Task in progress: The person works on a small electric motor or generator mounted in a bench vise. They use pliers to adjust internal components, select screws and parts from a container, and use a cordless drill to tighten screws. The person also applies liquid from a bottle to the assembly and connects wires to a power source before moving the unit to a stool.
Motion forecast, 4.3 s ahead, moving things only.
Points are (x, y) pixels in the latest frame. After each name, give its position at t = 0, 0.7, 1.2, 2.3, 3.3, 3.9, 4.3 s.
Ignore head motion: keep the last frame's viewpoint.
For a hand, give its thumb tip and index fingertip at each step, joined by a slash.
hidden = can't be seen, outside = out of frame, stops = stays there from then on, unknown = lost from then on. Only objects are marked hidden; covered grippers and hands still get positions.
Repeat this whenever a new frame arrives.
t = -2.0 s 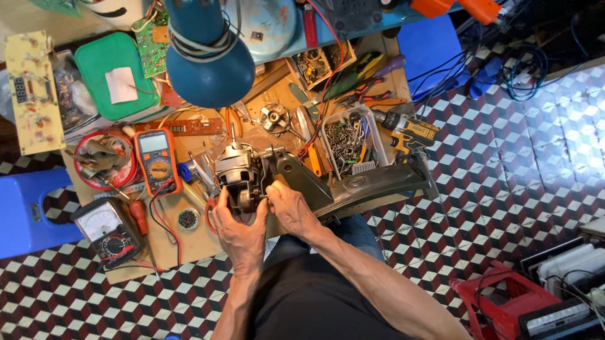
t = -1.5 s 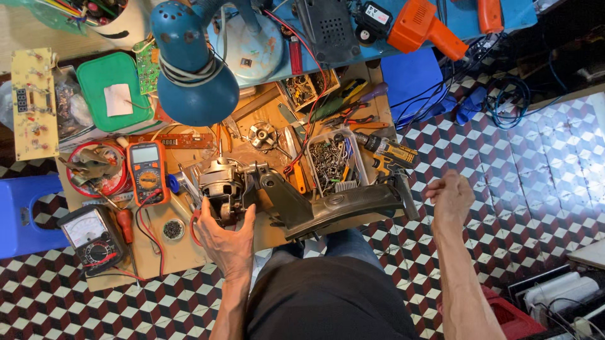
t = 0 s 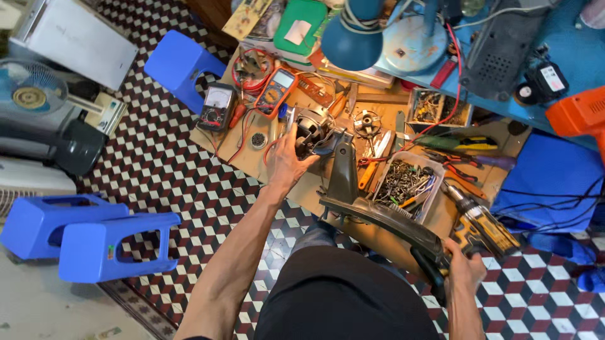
fan motor with dark plastic neck housing: (338, 165) (336, 168) (328, 157) (336, 155) stops
yellow and black cordless drill: (477, 231) (504, 260) (380, 213) (379, 212) (379, 209) stops
left hand: (318, 157)/(293, 120) (310, 157)/(290, 121) (302, 156)/(279, 126) (306, 155)/(311, 155) stops
right hand: (449, 235)/(456, 235) (482, 254)/(492, 239) (367, 210)/(365, 200) (371, 210)/(363, 203) stops

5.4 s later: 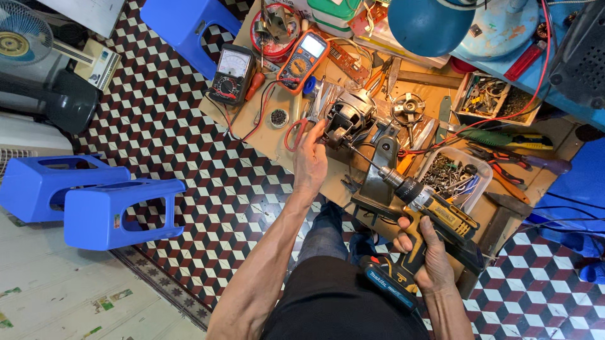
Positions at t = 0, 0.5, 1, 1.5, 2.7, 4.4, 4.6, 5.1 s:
fan motor with dark plastic neck housing: (378, 151) (377, 154) (378, 156) (380, 169) (392, 166) (391, 150) (391, 150) (380, 147)
yellow and black cordless drill: (430, 219) (428, 217) (427, 219) (473, 261) (499, 221) (515, 222) stops
clear oil bottle with green cap: hidden hidden hidden hidden outside hidden (465, 171) (366, 185)
left hand: (318, 146)/(322, 122) (315, 143)/(325, 123) (315, 144)/(325, 125) (316, 154)/(323, 132) (336, 157)/(330, 126) (355, 143)/(360, 139) (359, 154)/(357, 143) (334, 143)/(315, 109)
right hand: (426, 220)/(411, 213) (423, 219)/(411, 211) (419, 222)/(407, 216) (477, 267)/(469, 247) (491, 239)/(489, 245) unknown

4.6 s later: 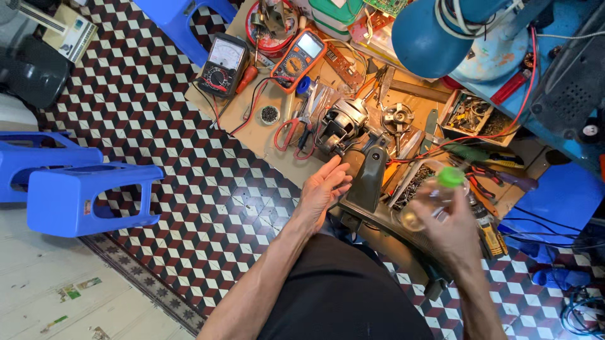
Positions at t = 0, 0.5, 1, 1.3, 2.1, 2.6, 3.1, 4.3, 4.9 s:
fan motor with dark plastic neck housing: (371, 168) (360, 166) (354, 171) (354, 174) (356, 175) (357, 174) (352, 176) (365, 169) (365, 169)
clear oil bottle with green cap: (433, 200) (343, 203) (323, 205) (319, 205) (316, 205) (315, 204) (338, 218) outside outside
left hand: (339, 172)/(339, 159) (317, 159)/(301, 125) (310, 163)/(304, 131) (309, 164)/(304, 132) (309, 165)/(306, 133) (308, 164)/(305, 132) (302, 163)/(301, 131) (293, 122)/(288, 113) (298, 108)/(302, 109)
right hand: (417, 205)/(434, 188) (329, 216)/(351, 203) (306, 211)/(332, 206) (303, 209)/(330, 204) (303, 209)/(329, 206) (299, 207)/(325, 205) (328, 213)/(349, 216) outside (405, 155)/(423, 155)

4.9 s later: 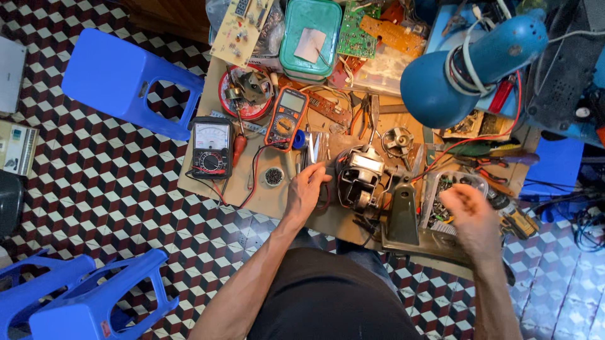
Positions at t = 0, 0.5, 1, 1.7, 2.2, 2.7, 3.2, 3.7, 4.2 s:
fan motor with dark plastic neck housing: (399, 206) (399, 202) (428, 216) (412, 249) (419, 209) (413, 198) (415, 206) (415, 210) (412, 213)
left hand: (321, 171)/(321, 167) (322, 185)/(320, 178) (323, 183)/(323, 169) (371, 239)/(363, 173) (376, 205)/(356, 159) (374, 194)/(347, 159) (371, 200)/(347, 160) (357, 210)/(338, 170) (343, 211)/(336, 198)
right hand: (452, 190)/(463, 181) (384, 206)/(397, 192) (416, 236)/(411, 226) (411, 254)/(402, 252) (461, 183)/(445, 204) (484, 153)/(443, 177) (579, 243)/(532, 221) (391, 230)/(397, 220) (386, 240)/(397, 231)

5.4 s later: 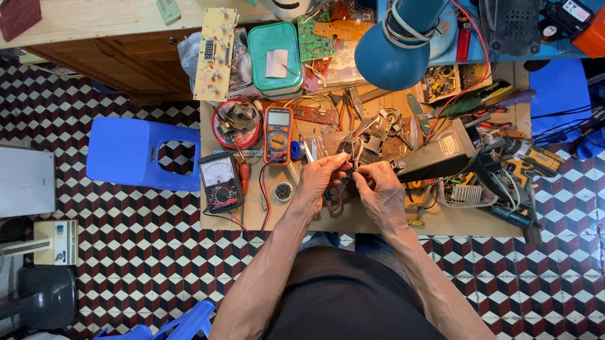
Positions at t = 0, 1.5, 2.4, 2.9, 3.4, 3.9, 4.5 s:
fan motor with dark plastic neck housing: (427, 161) (427, 156) (417, 167) (417, 161) (427, 173) (449, 193) (426, 259)
left hand: (341, 156)/(346, 161) (350, 148)/(339, 135) (322, 172)/(320, 157) (366, 177)/(345, 147) (365, 181)/(335, 146) (391, 202)/(372, 165) (370, 265)/(349, 231)
right hand: (356, 176)/(360, 172) (366, 179)/(369, 172) (405, 209)/(406, 202) (413, 166)/(412, 159) (421, 178)/(425, 173) (455, 193)/(466, 182) (424, 263)/(426, 254)

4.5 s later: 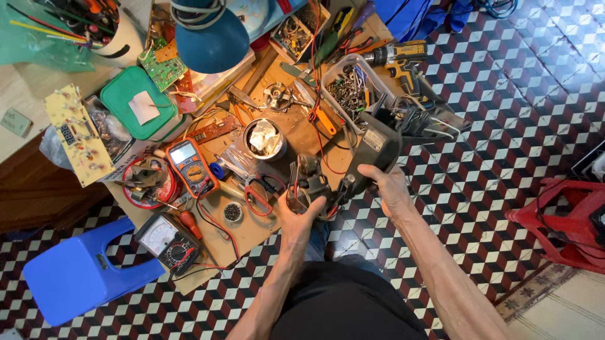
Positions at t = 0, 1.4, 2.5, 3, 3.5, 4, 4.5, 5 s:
fan motor with dark plastic neck housing: (364, 165) (335, 25) (550, 203) outside outside outside outside outside
left hand: (322, 199)/(294, 187) (270, 127)/(276, 114) (444, 190)/(454, 196) (525, 297)/(508, 300) outside outside outside outside
right hand: (363, 168)/(362, 162) (364, 69)/(369, 23) outside outside/(432, 323) (430, 308)/(433, 302) outside outside outside

